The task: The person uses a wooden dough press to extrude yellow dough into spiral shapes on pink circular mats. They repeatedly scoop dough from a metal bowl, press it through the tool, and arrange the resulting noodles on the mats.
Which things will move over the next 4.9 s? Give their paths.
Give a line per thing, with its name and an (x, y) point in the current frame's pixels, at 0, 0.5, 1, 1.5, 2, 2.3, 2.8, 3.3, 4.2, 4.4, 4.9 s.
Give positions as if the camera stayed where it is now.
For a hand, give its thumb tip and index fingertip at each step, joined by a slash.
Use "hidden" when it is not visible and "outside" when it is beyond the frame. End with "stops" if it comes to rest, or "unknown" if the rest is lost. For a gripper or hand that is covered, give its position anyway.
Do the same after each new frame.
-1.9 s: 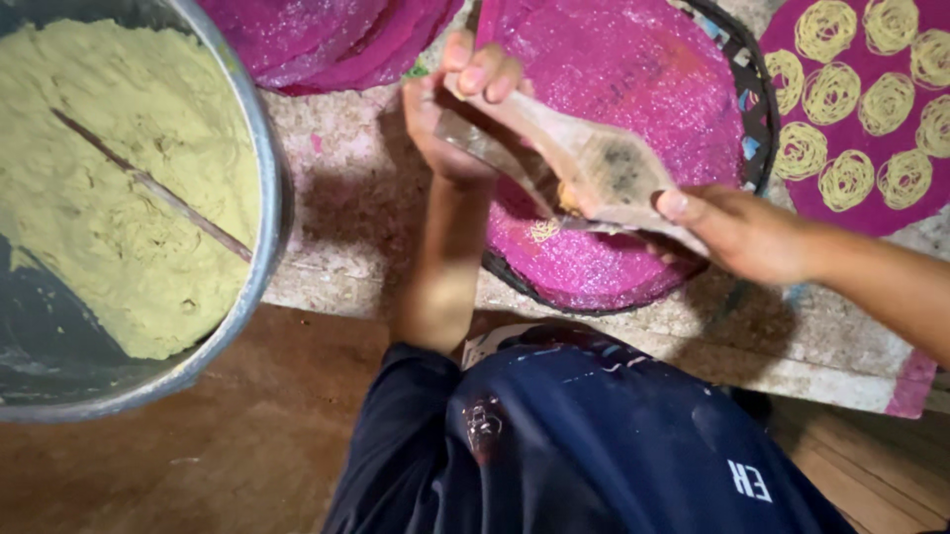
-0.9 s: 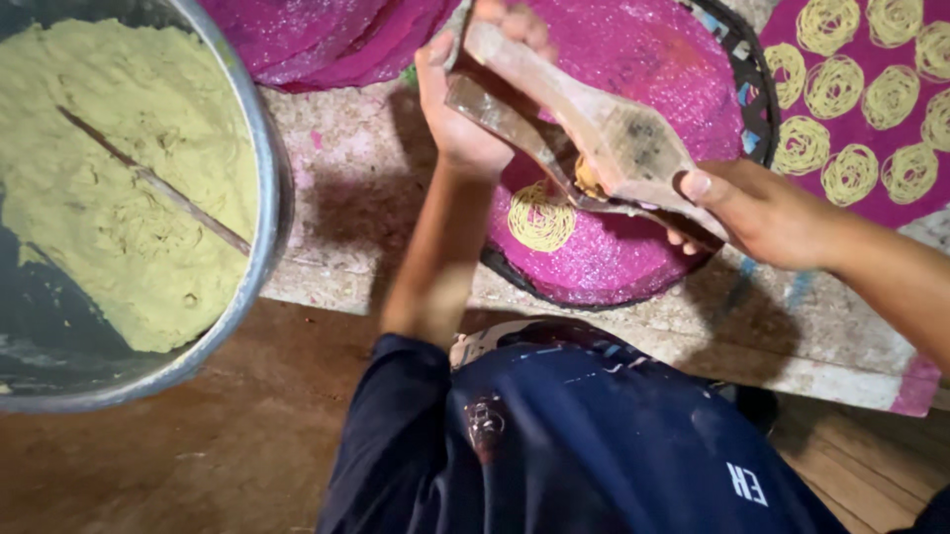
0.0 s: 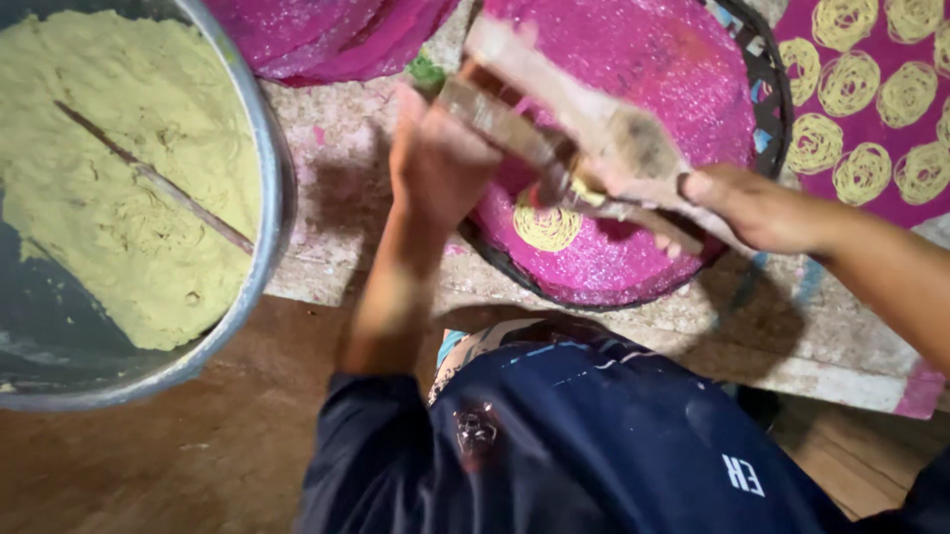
wooden press base with nozzle: (576, 187) (520, 162) (509, 158) (520, 156) (557, 138) (583, 95) (663, 100) (590, 125) (499, 115) (488, 136) (504, 133)
wooden plunger with dark round stain: (635, 145) (564, 127) (547, 118) (551, 114) (599, 92) (631, 64) (724, 95) (650, 106) (533, 72) (522, 92) (538, 95)
left hand: (490, 115)/(515, 59) (353, 29)/(401, 44) (335, 16)/(390, 32) (344, 9)/(400, 27) (430, 23)/(498, 52) (483, 102)/(490, 86) (496, 180)/(519, 153) (318, 78)/(345, 15) (326, 4)/(385, 26) (317, 14)/(376, 34) (347, 14)/(400, 33)
right hand: (690, 179)/(665, 222) (601, 148)/(600, 182) (592, 135)/(603, 186) (594, 130)/(604, 187) (655, 116)/(636, 172) (675, 100)/(651, 155) (766, 139)/(675, 162) (708, 139)/(636, 189) (576, 84)/(596, 134) (570, 98)/(592, 157) (588, 92)/(603, 153)

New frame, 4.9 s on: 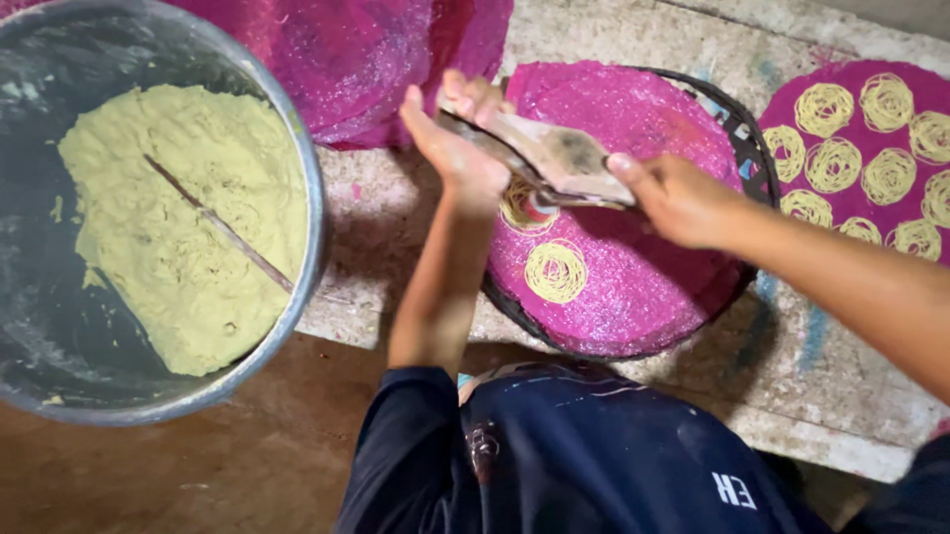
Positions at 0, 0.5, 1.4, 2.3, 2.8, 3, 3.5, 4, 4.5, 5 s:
wooden press base with nozzle: (540, 187) (560, 161) (731, 202) (748, 350) (687, 386) outside outside (13, 458) outside outside
wooden plunger with dark round stain: (573, 156) (596, 130) (780, 197) (803, 359) (746, 410) outside outside outside outside outside
left hand: (411, 84)/(455, 101) (489, 101)/(541, 117) (498, 203)/(504, 171) (490, 196)/(500, 178) (526, 343)/(550, 276) outside/(549, 508) outside outside/(50, 453) outside outside
right hand: (618, 155)/(631, 208) (635, 142)/(647, 184) (795, 259)/(722, 264) (777, 421)/(703, 387) (693, 475)/(677, 458) outside outside (75, 356)/(17, 362) outside (22, 267)/outside

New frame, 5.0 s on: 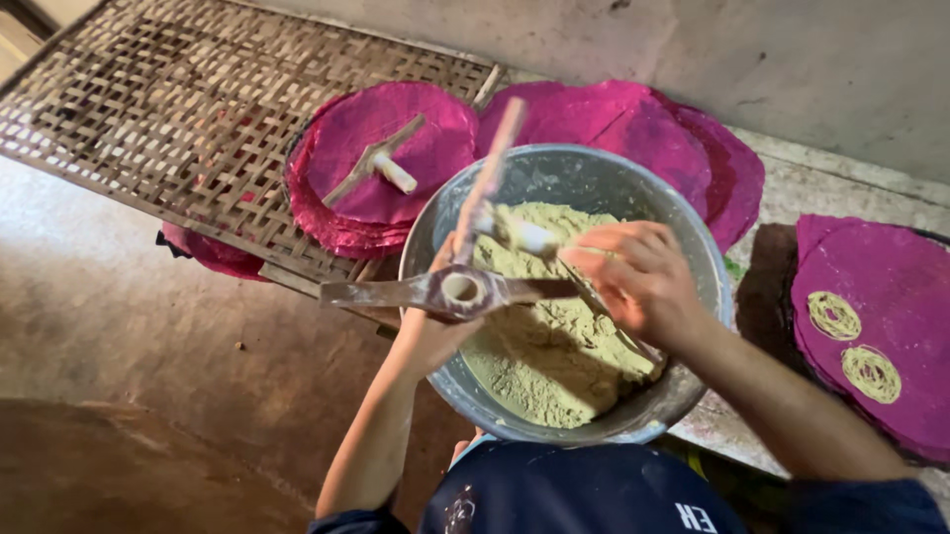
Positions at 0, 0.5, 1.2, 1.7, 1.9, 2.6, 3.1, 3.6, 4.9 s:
wooden press base with nozzle: (460, 291) (471, 304) (465, 281) (485, 358) (492, 358) (324, 292) (388, 262) (325, 256) (382, 261)
wooden plunger with dark round stain: (478, 215) (519, 240) (481, 198) (483, 267) (487, 271) (276, 190) (370, 190) (394, 260) (394, 260)
wooden plunger with dark line: (374, 159) (374, 159) (374, 159) (374, 159) (374, 159) (374, 159) (374, 159) (397, 123) (389, 181)
thin wooden dough stick: (616, 319) (616, 319) (616, 319) (616, 319) (616, 319) (616, 319) (616, 319) (616, 319) (536, 304)
left hand: (494, 306)/(457, 232) (487, 340)/(493, 266) (500, 311)/(495, 276) (518, 371)/(458, 281) (524, 374)/(465, 281) (361, 306)/(353, 268) (400, 277)/(398, 230) (353, 253)/(343, 232) (418, 270)/(409, 258)
right hand: (590, 279)/(570, 270) (563, 244)/(547, 228) (614, 241)/(600, 234) (608, 277)/(585, 257) (539, 303)/(527, 269) (519, 238)/(493, 225) (460, 134)/(441, 134) (366, 123)/(372, 126) (567, 305)/(558, 303)

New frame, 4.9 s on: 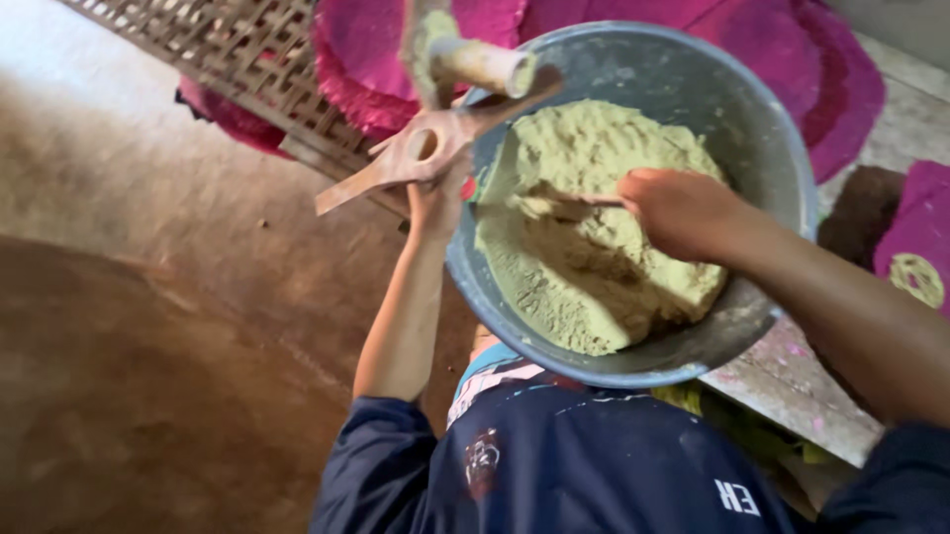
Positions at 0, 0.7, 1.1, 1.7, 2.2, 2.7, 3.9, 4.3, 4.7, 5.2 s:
wooden press base with nozzle: (423, 145) (458, 156) (543, 196) (540, 195) (532, 141) (557, 111) (572, 177) (563, 126) (562, 116) (662, 190)
wooden plunger with dark line: (430, 52) (464, 58) (616, 110) (617, 118) (573, 13) outside (655, 136) (615, 13) outside (812, 84)
thin wooden dough stick: (601, 202) (619, 282) (677, 199) (684, 188) (608, 163) (608, 195) (666, 202) (618, 177) (613, 193) (555, 268)
left hand: (463, 158)/(454, 143) (500, 157)/(489, 146) (584, 214)/(569, 141) (580, 206)/(570, 145) (550, 135)/(538, 81) (548, 111)/(560, 41) (597, 188)/(607, 150) (580, 130)/(570, 60) (562, 111)/(571, 41) (636, 241)/(662, 214)
right hand: (635, 206)/(624, 204) (627, 293)/(610, 286) (721, 208)/(701, 203) (694, 196)/(677, 184) (631, 189)/(621, 132) (631, 202)/(626, 165) (662, 187)/(659, 177) (646, 202)/(635, 143) (639, 204)/(633, 161) (824, 187)/(836, 97)

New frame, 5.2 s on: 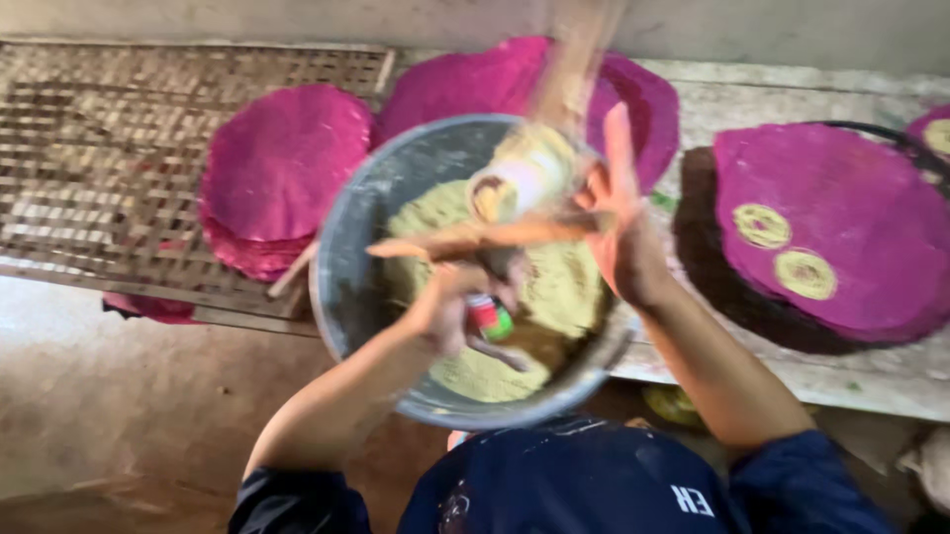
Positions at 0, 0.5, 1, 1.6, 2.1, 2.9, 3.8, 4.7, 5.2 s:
wooden press base with nozzle: (497, 240) (793, 384) outside outside outside (943, 215) (945, 183) (897, 190) outside
wooden plunger with dark line: (552, 141) outside outside outside outside outside outside (945, 164) outside
black basket tray lined with pink mats: (834, 230) (834, 230) (834, 230) (854, 235) (867, 230) outside stops
left hand: (491, 288)/(506, 259) (832, 410)/(817, 379) outside (862, 160)/(843, 143) (817, 250)/(782, 227) (888, 138)/(898, 112) (841, 112)/(863, 100) (827, 170)/(848, 182) (867, 250)/(873, 194)
right hand: (584, 214)/(582, 142) outside outside outside outside outside outside outside outside

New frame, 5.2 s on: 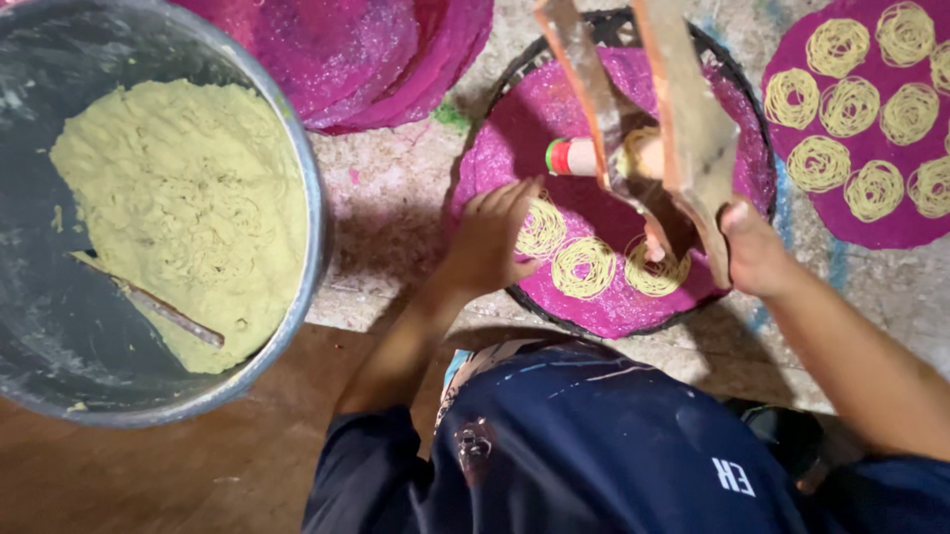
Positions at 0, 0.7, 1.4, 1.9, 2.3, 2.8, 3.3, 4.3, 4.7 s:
wooden press base with nozzle: (617, 157) (576, 184) (571, 234) (527, 221) (520, 203) (528, 208) (566, 178) (554, 133) (548, 123)
wooden plunger with dark line: (701, 148) (660, 170) (626, 193) (570, 183) (563, 167) (568, 172) (610, 142) (587, 90) (573, 81)
left hand: (532, 249)/(532, 185) (524, 221)/(502, 158) (390, 141)/(484, 69) (405, 116)/(434, 120) (382, 93)/(419, 99) (391, 89)/(432, 94) (484, 90)/(530, 106) (408, 21)/(452, 34) (408, 28)/(442, 40)
right hand: (739, 213)/(658, 208) (692, 279)/(598, 265) (681, 224)/(652, 275) (613, 203)/(624, 244) (608, 192)/(625, 229) (615, 191)/(631, 238) (648, 173)/(657, 199) (630, 105)/(643, 151) (609, 87)/(641, 142)

